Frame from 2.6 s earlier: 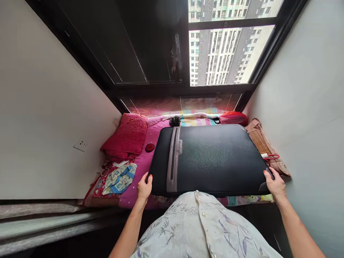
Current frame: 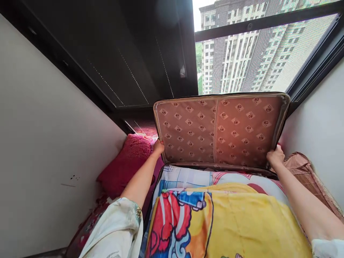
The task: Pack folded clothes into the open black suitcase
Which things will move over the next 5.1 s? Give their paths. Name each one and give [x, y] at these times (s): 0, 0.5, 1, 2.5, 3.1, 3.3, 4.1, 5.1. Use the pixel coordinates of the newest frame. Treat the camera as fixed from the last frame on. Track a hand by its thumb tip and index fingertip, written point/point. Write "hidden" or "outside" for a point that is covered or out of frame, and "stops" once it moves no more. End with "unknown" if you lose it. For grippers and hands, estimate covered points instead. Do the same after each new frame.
black suitcase: [220, 165] [216, 166] [218, 172] hidden hidden hidden hidden hidden
left hand: [162, 142]/[163, 140] [166, 148]/[167, 146] [203, 228]/[202, 199] outside outside outside outside outside

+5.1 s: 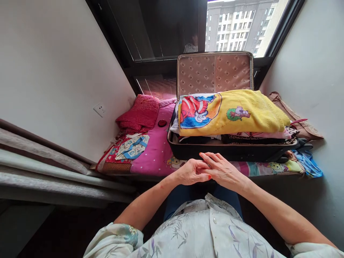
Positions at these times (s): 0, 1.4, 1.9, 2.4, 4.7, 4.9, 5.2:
yellow cartoon blanket: [230, 113] [235, 79] [193, 117] [187, 135] [183, 118] [176, 116] [182, 117]
left hand: [212, 179]/[211, 178] [204, 83]/[201, 73] [131, 96]/[133, 86] [172, 81]/[169, 55] [180, 133]/[172, 115] [175, 135]/[178, 117] [179, 133]/[175, 117]
right hand: [207, 172]/[201, 171] [250, 60]/[250, 69] [209, 105]/[207, 104] unknown

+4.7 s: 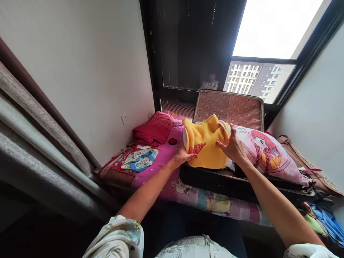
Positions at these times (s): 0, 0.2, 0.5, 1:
left hand: [199, 156]/[193, 138] [196, 157]/[199, 141] [199, 156]/[195, 140] [184, 136]/[180, 132]
right hand: [216, 143]/[226, 127] [211, 129]/[213, 120] [201, 130]/[202, 121] [214, 149]/[207, 137]

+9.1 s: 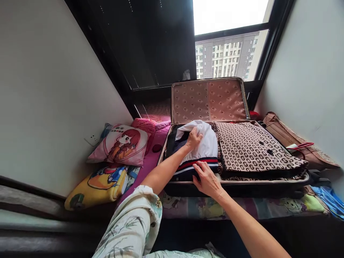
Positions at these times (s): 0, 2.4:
white and navy garment with striped hem: [196, 150] [55, 194]
left hand: [203, 132]/[202, 130] [62, 184]/[47, 187]
right hand: [195, 176]/[191, 165] [167, 234]/[173, 217]

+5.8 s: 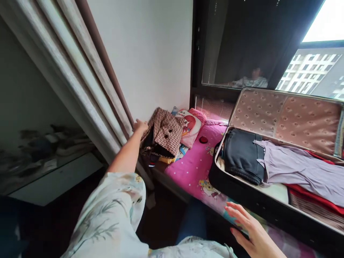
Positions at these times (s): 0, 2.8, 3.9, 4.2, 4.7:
folded black trousers: [242, 154] [247, 154] [245, 153] [259, 149] [202, 100]
right hand: [233, 229]/[224, 209] [328, 184]/[330, 183] [324, 183]/[323, 182] [324, 183]/[324, 181] [325, 182]/[330, 182]

